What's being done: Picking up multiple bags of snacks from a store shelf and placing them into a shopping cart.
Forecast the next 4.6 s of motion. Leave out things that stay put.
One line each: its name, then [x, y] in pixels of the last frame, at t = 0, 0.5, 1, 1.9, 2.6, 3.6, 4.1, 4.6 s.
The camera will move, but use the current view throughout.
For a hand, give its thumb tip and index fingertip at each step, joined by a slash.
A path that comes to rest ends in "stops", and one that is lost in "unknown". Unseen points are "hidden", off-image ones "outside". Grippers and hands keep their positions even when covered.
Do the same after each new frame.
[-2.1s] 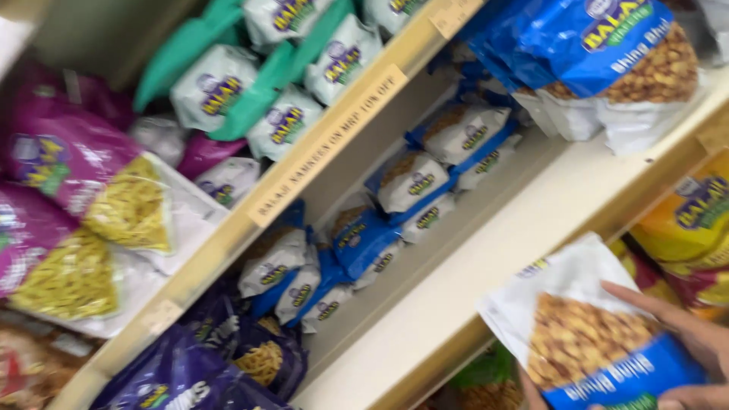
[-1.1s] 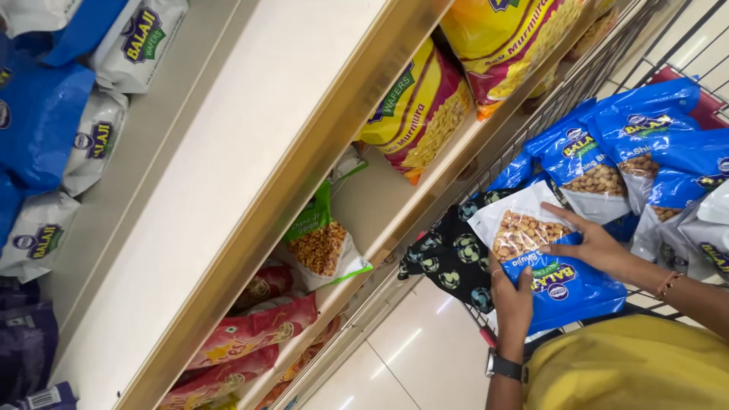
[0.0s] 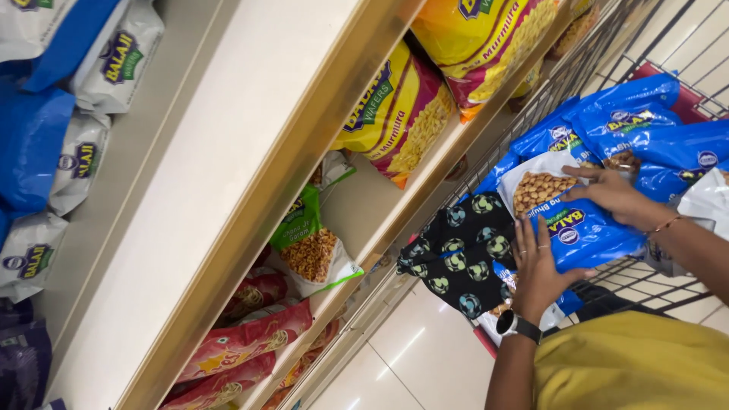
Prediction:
blue Balaji Shing Bhujia bag: [564, 213] [598, 273] [563, 259] [583, 245] [574, 237] hidden hidden hidden
blue Balaji Shing Bhujia bag: [8, 17] [8, 17] [8, 17] [8, 17] [8, 17] [8, 17] [8, 17] outside
left hand: [593, 270]/[533, 217] [588, 289]/[596, 268] [552, 262]/[553, 251] [580, 272]/[549, 239] [554, 262]/[552, 253] [486, 258]/[459, 231] [124, 205]/outside [33, 128]/[21, 122]
right hand: [565, 200]/[562, 171] [596, 248]/[598, 252] [572, 264]/[556, 236] [585, 253]/[582, 252] [563, 241]/[568, 242] [494, 249]/[499, 206] [149, 192]/[17, 151] [39, 39]/outside

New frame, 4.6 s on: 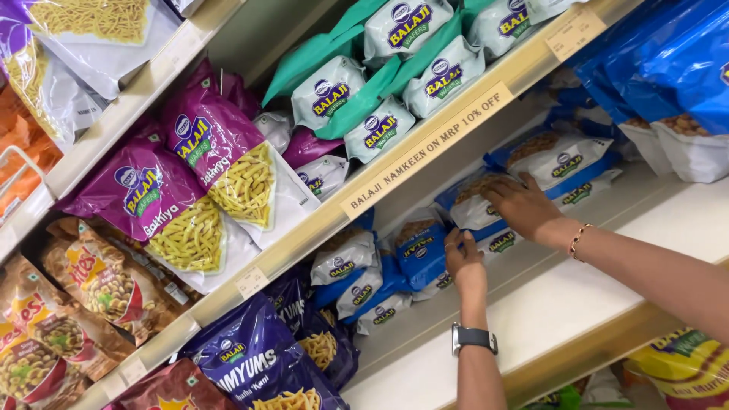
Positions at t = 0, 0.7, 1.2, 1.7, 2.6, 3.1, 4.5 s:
blue Balaji Shing Bhujia bag: [478, 200] [494, 209] [498, 221] [541, 279] outside outside outside
left hand: [469, 232]/[459, 227] [467, 226]/[461, 226] [475, 234]/[448, 231] [491, 279]/[453, 263] outside outside outside
right hand: [506, 209]/[482, 189] [525, 230]/[522, 228] [524, 240]/[528, 194] [605, 312]/[598, 211] outside outside outside

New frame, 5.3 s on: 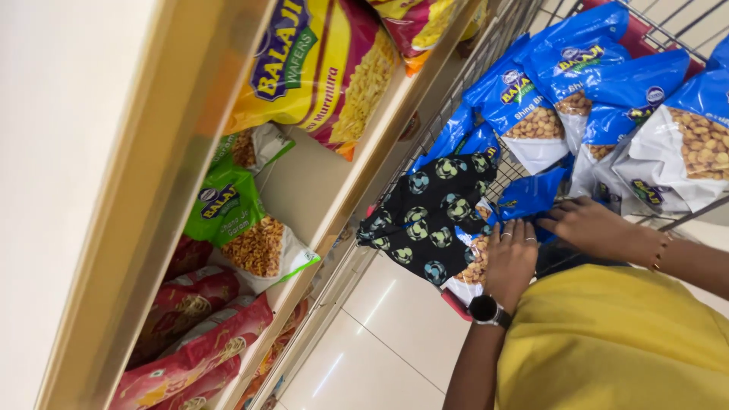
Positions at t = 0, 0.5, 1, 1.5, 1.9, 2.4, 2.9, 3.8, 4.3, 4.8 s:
blue Balaji Shing Bhujia bag: [542, 222] hidden hidden hidden hidden hidden hidden hidden [536, 253] [536, 253]
blue Balaji Shing Bhujia bag: hidden hidden outside outside outside outside outside hidden [423, 280] [482, 143]
left hand: [532, 243]/[524, 226] [439, 241]/[401, 216] [130, 265]/outside outside outside outside outside unknown
right hand: [561, 237]/[540, 219] [473, 244]/[428, 215] [169, 255]/outside outside outside outside outside unknown

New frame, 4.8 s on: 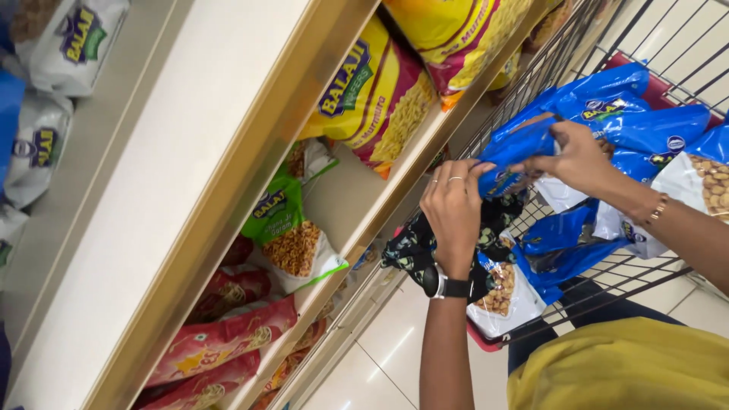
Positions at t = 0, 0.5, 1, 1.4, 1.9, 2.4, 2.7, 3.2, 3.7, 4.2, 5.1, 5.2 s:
blue Balaji Shing Bhujia bag: [522, 157] [531, 195] [520, 214] [514, 211] [515, 202] [501, 254] stops
blue Balaji Shing Bhujia bag: [74, 40] [74, 40] [74, 40] [74, 40] [74, 40] [74, 40] [74, 40] [74, 40] [47, 45] [36, 50] [38, 61] [45, 70]
left hand: [484, 166]/[476, 170] [503, 198]/[496, 204] [497, 214]/[490, 224] [485, 205]/[478, 212] [481, 195]/[468, 188] [461, 212]/[437, 198] [402, 220]/[367, 212] [168, 151]/[86, 131] [138, 113]/[69, 91] [109, 122]/[73, 98] [100, 132]/[95, 120] [101, 142]/[98, 131]
right hand: [524, 169]/[518, 139] [531, 204]/[523, 183] [532, 227]/[526, 188] [534, 226]/[533, 191] [525, 219]/[539, 179] [484, 225]/[483, 182] [432, 219]/[409, 192] [192, 160]/[96, 122] [139, 83]/[77, 66] [111, 74]/[86, 63] [123, 75]/[71, 70] [125, 81]/[82, 74]

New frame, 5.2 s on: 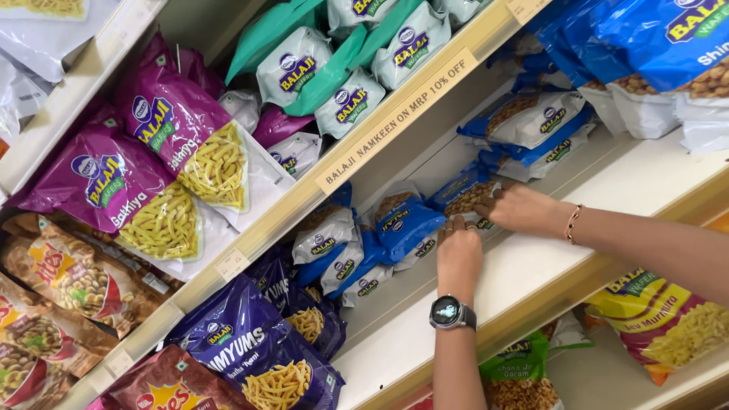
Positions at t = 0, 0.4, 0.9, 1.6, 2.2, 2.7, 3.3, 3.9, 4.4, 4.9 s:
blue Balaji Shing Bhujia bag: [469, 198] [496, 219] [513, 240] [494, 220] [497, 218] [504, 224] outside outside outside outside
left hand: [470, 236]/[470, 231] [488, 264]/[487, 253] [478, 242]/[463, 235] [517, 282]/[428, 231] [528, 293]/[491, 249] [532, 303]/[494, 266] outside outside outside outside
right hand: [499, 215]/[479, 205] [535, 244]/[518, 236] [533, 223]/[531, 210] [563, 273]/[556, 172] [558, 284]/[525, 209] [574, 297]/[549, 226] outside outside outside outside

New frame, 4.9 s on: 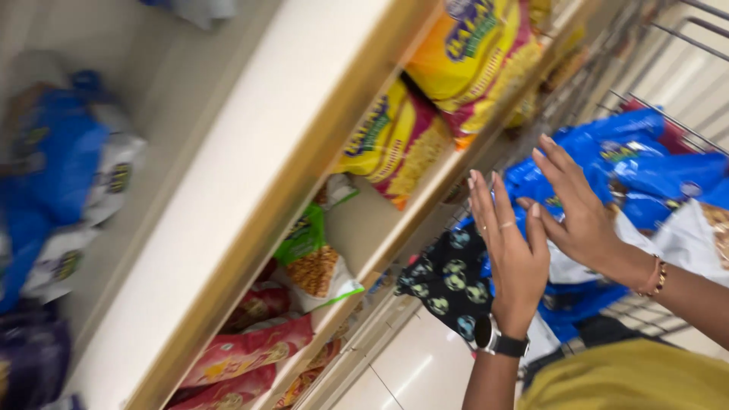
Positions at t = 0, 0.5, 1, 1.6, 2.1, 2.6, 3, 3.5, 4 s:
blue Balaji Shing Bhujia bag: hidden hidden outside outside outside outside outside [412, 206] [645, 210]
left hand: [536, 208]/[494, 174] [376, 195]/[281, 174] [190, 36]/[132, 5] outside outside [138, 37]/[131, 42] [177, 201]/[89, 144] [428, 266]/[331, 180] [584, 244]/[557, 200]
right hand: [527, 204]/[536, 151] [370, 198]/[319, 125] [212, 9]/outside outside outside outside [230, 109]/outside [480, 191]/[463, 62] [625, 206]/[620, 189]

